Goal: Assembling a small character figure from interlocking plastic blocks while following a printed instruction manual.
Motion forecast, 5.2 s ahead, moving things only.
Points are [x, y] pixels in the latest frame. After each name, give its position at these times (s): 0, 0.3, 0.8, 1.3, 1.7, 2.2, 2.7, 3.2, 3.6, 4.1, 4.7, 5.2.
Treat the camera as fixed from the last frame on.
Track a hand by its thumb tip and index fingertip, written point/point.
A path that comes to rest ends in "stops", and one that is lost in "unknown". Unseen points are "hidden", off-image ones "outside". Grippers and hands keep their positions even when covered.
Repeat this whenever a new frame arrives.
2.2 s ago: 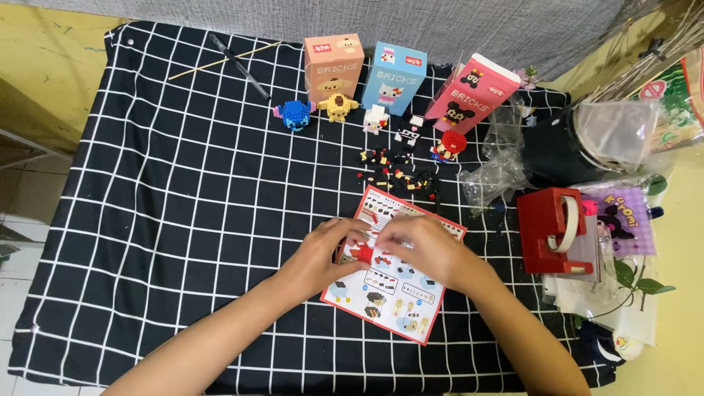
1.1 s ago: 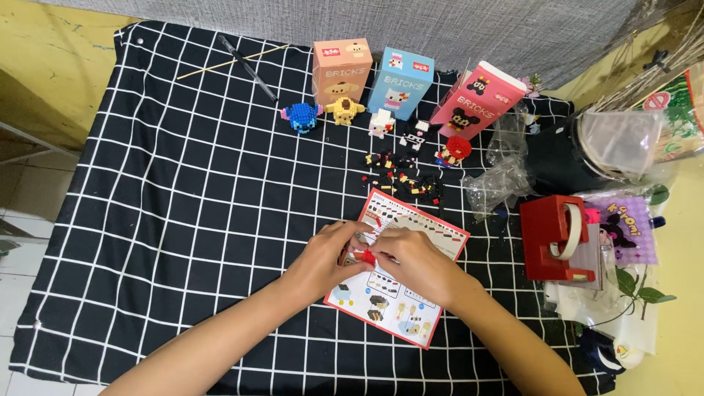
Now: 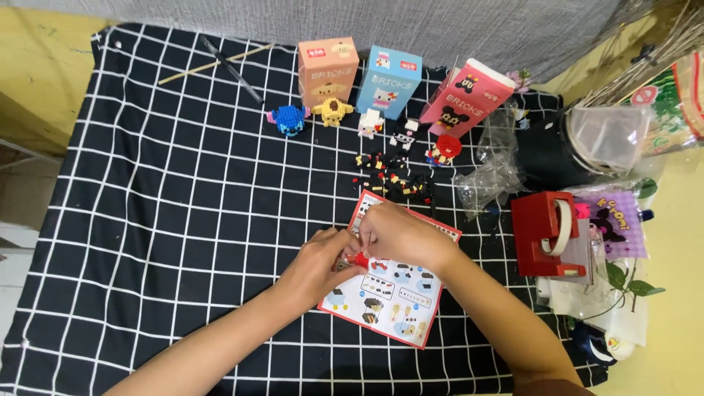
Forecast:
thin red brick: [369, 225] [369, 225] [369, 229] [359, 246] hidden hidden hidden hidden hidden hidden hidden hidden
left hand: [360, 273]/[359, 251] [364, 272]/[362, 259] [366, 277]/[359, 255] [356, 263]/[345, 251] [356, 263]/[344, 251] [361, 266]/[341, 256] [350, 267]/[345, 247] [348, 264]/[346, 251] [347, 265]/[346, 252] [348, 264]/[346, 252] [349, 264]/[347, 252] [350, 260]/[351, 247]
right hand: [372, 252]/[366, 254] [392, 224]/[385, 225] [370, 232]/[365, 230] [364, 255]/[355, 250] [366, 254]/[358, 249] [367, 254]/[359, 251] [364, 256]/[356, 253] [364, 256]/[356, 256] [362, 256]/[356, 254] [361, 256]/[354, 240] [360, 251]/[356, 239] [362, 239]/[353, 230]

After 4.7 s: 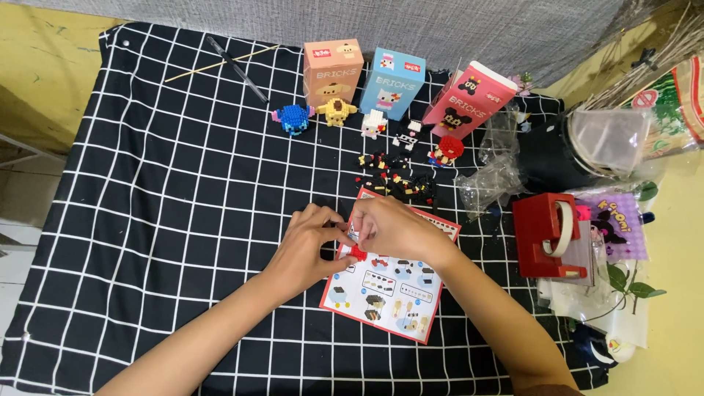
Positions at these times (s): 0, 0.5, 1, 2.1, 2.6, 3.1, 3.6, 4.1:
red block assembly: [356, 252] [359, 247] [368, 251] [372, 246] [373, 253] [375, 259] stops
left hand: [351, 261]/[349, 249] [352, 256]/[353, 244] [367, 259]/[368, 249] [370, 257]/[370, 229] [369, 267]/[372, 246] [373, 288]/[374, 249] [368, 269]/[370, 256] [372, 266]/[375, 262]
right hand: [363, 248]/[359, 237] [365, 236]/[356, 227] [374, 257]/[367, 244] [376, 264]/[373, 237] [377, 270]/[377, 242] [378, 273]/[377, 249] [379, 272]/[380, 243] [379, 268]/[377, 263]

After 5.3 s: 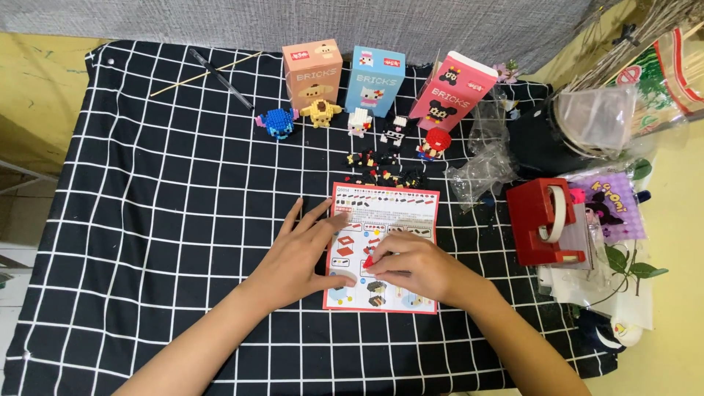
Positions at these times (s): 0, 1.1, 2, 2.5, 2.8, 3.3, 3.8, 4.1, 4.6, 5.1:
red-bordered instruction sheet: [382, 249] [383, 272] [376, 267] stops
red block assembly: [368, 262] [369, 289] [350, 274] [346, 273] [346, 273] [346, 273] [345, 274] [342, 268] stops
left hand: [353, 287]/[347, 228] [356, 301]/[373, 297] [354, 290]/[348, 271] [348, 297]/[348, 240] [348, 304]/[347, 240] [348, 294]/[347, 242] [349, 290]/[345, 270] [346, 282]/[343, 265] [346, 287]/[343, 256] [347, 293]/[346, 256]
right hand: [377, 275]/[373, 275] [418, 229]/[406, 225] [406, 237]/[388, 224] [389, 266]/[389, 223] [391, 268]/[390, 224] [394, 267]/[392, 225] [396, 267]/[394, 225] [397, 261]/[399, 223] [426, 209]/[418, 200] [421, 205]/[416, 200]

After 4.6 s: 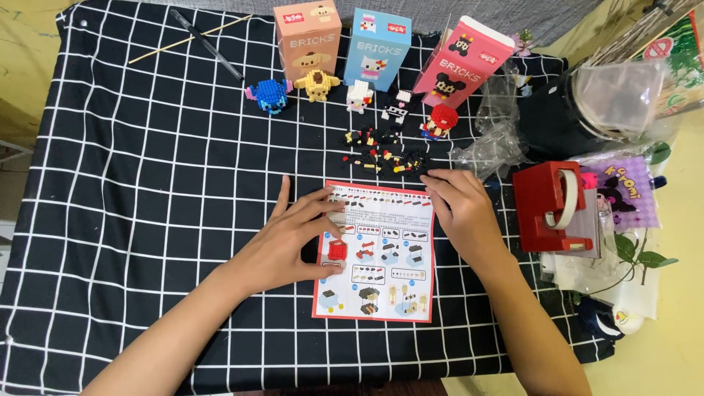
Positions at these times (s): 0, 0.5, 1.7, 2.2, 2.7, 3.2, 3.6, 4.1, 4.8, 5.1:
tiny red brick: hidden hidden hidden hidden hidden hidden hidden [376, 138] [375, 143] [374, 165]
right hand: [428, 191]/[420, 181] [423, 187]/[419, 182] [397, 159]/[394, 157] [376, 172]/[353, 162] [384, 158]/[370, 157] [390, 156]/[372, 156] [394, 151]/[375, 143] [396, 143]/[379, 137] [380, 142]/[378, 143] [392, 161]/[387, 159]

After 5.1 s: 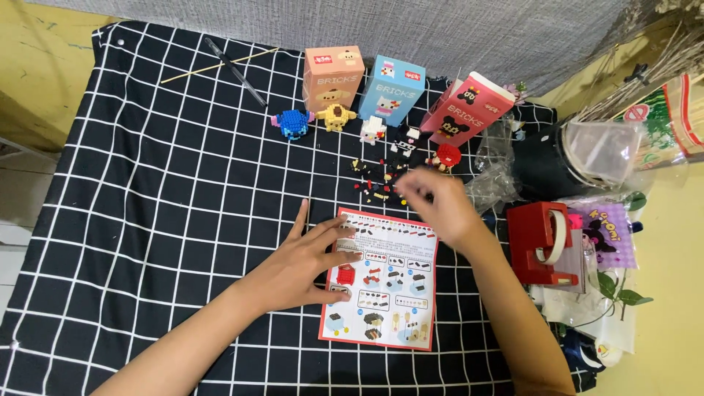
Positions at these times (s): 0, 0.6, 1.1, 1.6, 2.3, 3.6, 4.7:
tiny red brick: [387, 191] [389, 246] stops
tiny red brick: hidden hidden [384, 163] [359, 198] [334, 219] hidden hidden
left hand: [351, 301]/[355, 262] [353, 303]/[357, 263] [351, 300]/[360, 263] [346, 239]/[341, 206] [336, 225]/[335, 212] [354, 174]/[358, 165] [360, 188]/[375, 175]
right hand: [403, 193]/[398, 190] [403, 179]/[396, 175] [385, 166]/[379, 160] [360, 202]/[355, 195] [338, 220]/[332, 216] [411, 181]/[407, 183] [406, 172]/[396, 175]

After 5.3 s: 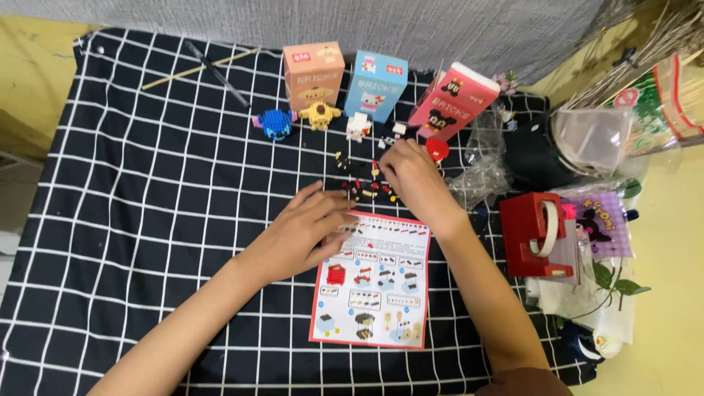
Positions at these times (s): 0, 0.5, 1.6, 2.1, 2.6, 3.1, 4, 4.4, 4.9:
tiny red brick: [381, 166] [369, 244] [350, 254] [355, 253] [355, 253] [355, 253] [355, 253] [355, 253] hidden
tiny red brick: hidden hidden hidden [400, 194] [399, 193] [401, 193] [392, 216] [391, 221] [385, 232]
left hand: [347, 236]/[355, 226] [337, 308]/[341, 244] [339, 306]/[338, 248] [341, 307]/[338, 250] [340, 307]/[338, 250] [339, 307]/[338, 250] [336, 307]/[336, 250] [337, 306]/[337, 246] [338, 307]/[349, 251]
right hand: [384, 172]/[383, 172] [375, 244]/[369, 250] [359, 258]/[352, 257] [416, 196]/[408, 198] [406, 198]/[405, 196] [408, 197]/[405, 196] [398, 217]/[390, 215] [395, 226]/[389, 222] [391, 237]/[384, 234]

